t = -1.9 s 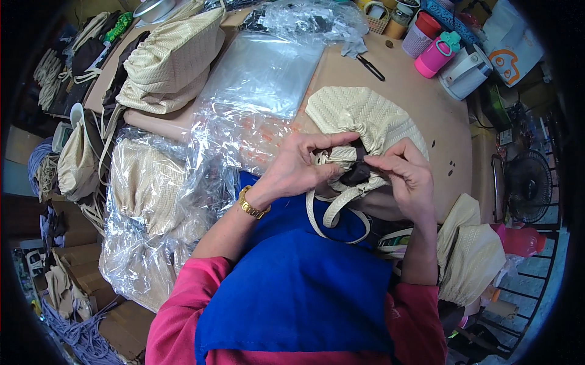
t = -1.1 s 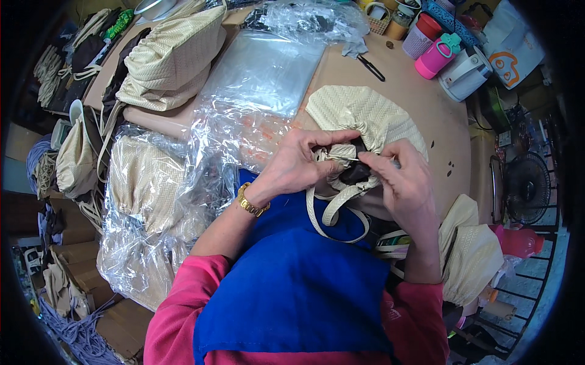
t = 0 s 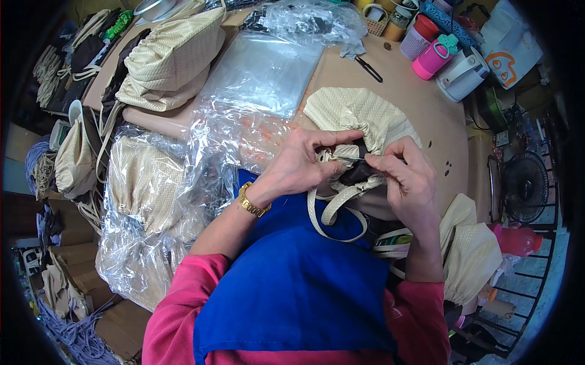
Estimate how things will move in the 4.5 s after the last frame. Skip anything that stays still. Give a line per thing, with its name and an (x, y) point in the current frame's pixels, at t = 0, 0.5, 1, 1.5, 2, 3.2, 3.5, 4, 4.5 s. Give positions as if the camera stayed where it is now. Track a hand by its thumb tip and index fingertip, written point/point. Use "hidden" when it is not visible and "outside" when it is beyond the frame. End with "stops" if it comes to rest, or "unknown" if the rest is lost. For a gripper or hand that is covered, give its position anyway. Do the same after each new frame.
thin metal pick tool: (355, 159) (351, 156) (357, 159) (356, 159) (356, 159) (354, 161) (349, 159) (352, 156) (384, 139)
left hand: (337, 170)/(355, 138) (337, 171)/(354, 136) (340, 169)/(355, 133) (339, 172)/(355, 136) (338, 172)/(356, 137) (339, 175)/(355, 141) (337, 171)/(353, 136) (322, 167)/(361, 136) (328, 153)/(350, 135)
right hand: (384, 170)/(373, 160) (372, 167)/(367, 155) (374, 162)/(369, 154) (377, 154)/(369, 155) (388, 164)/(376, 154) (389, 172)/(376, 159) (372, 173)/(369, 161) (377, 160)/(368, 150) (384, 151)/(380, 140)

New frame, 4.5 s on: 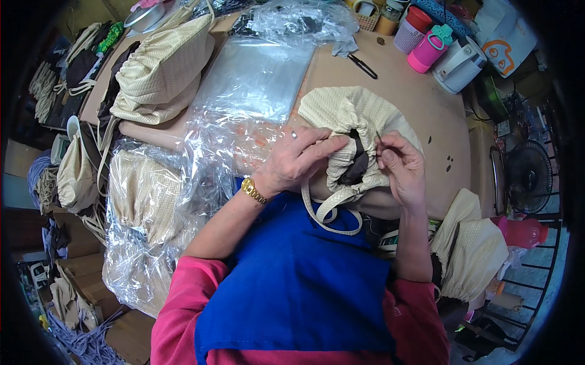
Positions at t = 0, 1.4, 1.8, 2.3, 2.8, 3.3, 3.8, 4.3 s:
thin metal pick tool: (380, 140) (355, 156) (355, 156) (355, 156) (353, 158) (359, 161) (351, 159) (347, 159)
left hand: (324, 157)/(345, 138) (324, 174)/(326, 159) (327, 171)/(338, 151) (325, 172)/(338, 154) (323, 173)/(336, 155) (329, 175)/(337, 154) stops
right hand: (381, 152)/(376, 141) (384, 155)/(370, 151) (380, 164)/(371, 165) (388, 159)/(376, 153) (384, 160)/(372, 152) (376, 160)/(365, 152) (380, 164)/(367, 154) (378, 157)/(362, 151)

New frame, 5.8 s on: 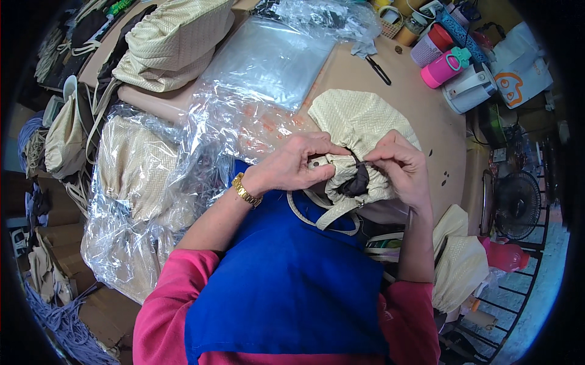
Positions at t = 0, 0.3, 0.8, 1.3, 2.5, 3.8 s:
thin metal pick tool: (362, 162) (355, 157) (350, 159) (355, 154) (355, 158) (346, 152)
right hand: (376, 165)/(366, 156) (380, 163)/(368, 153) (375, 170)/(366, 158) (370, 149)/(368, 145) (378, 158)/(373, 152) (378, 154)/(360, 146)

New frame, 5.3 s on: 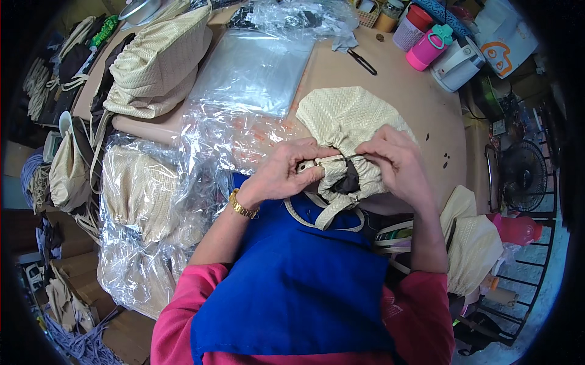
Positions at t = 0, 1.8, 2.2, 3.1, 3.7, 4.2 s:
cream woven drawstring handbag: (353, 137) (407, 92) (381, 19) (321, 116) stops
thin metal pick tool: (347, 157) hidden hidden (385, 44) stops
small gray cloth: (343, 43) (343, 43) (343, 43) (343, 43) (343, 43) (362, 74)
left hand: (322, 173)/(336, 153) (394, 17)/(442, 36) unknown
right hand: (374, 155)/(362, 150) (432, 113)/(425, 90) (413, 46)/(404, 34) (378, 107)/(378, 109) (358, 51)/(364, 47) (367, 72)/(368, 66)

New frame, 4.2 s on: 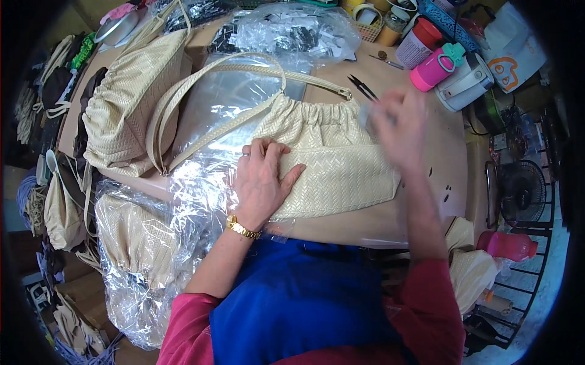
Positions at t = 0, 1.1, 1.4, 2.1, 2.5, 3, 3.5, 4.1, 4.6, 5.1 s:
cream woven drawstring handbag: (324, 162) (317, 155) (317, 155) (317, 155) (324, 159) (377, 157) (356, 177) (344, 182) stops
small gray cloth: (367, 116) (320, 176) (332, 152) (354, 104) (363, 82) stops
black thread snips: (363, 89) (363, 89) (363, 89) (363, 89) (363, 89) (363, 89) (363, 89) (340, 60) (375, 58) (381, 59)
clear plastic bag of tags: (297, 34) (297, 34) (297, 34) (297, 34) (297, 34) (297, 34) (297, 34) (297, 34) (297, 34) (279, 21)
left hand: (297, 166)/(283, 150) (316, 192)/(312, 168) (310, 186)/(309, 168) (308, 187)/(311, 168) (260, 186)/(246, 158) (269, 180)/(279, 177) (344, 226)/(361, 191) (339, 246)/(368, 204) (340, 245)/(365, 205) (332, 229)/(356, 210)
right hand: (373, 110)/(374, 102) (324, 164)/(326, 165) (321, 156)/(324, 157) (330, 171)/(329, 173) (388, 105)/(388, 99) (454, 189)/(455, 187) (382, 219)/(395, 188) (340, 71)/(346, 59) (375, 85)/(381, 71) (324, 3)/outside

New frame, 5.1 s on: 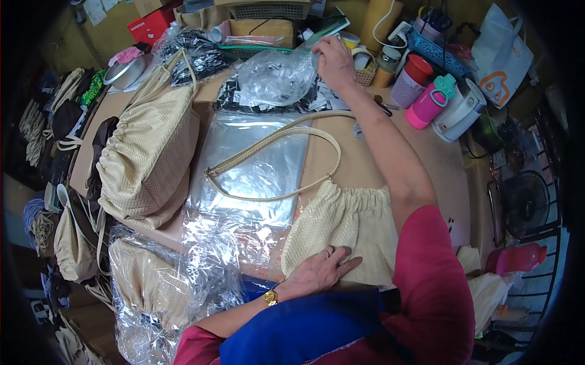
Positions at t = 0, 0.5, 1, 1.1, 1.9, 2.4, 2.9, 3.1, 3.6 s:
clear plastic bag of tags: (279, 78) (283, 84) (288, 86) stops
black and white hang tag: hidden hidden hidden hidden hidden (307, 71) (322, 31) (334, 31) (383, 186)
left hand: (339, 275)/(361, 257) (341, 274)/(359, 257) (335, 274)/(357, 256) (336, 276)/(356, 255) (337, 276)/(356, 256) (338, 270)/(357, 256) (345, 290)/(358, 257) (341, 267)/(351, 230) (368, 172)/(375, 156)
right hand: (320, 55)/(314, 49) (300, 82)/(304, 78) (298, 54)/(307, 56) (298, 50)/(306, 52) (321, 51)/(318, 49) (307, 75)/(315, 70) (331, 21)/(330, 25) (344, 25)/(340, 28) (416, 171)/(406, 169)

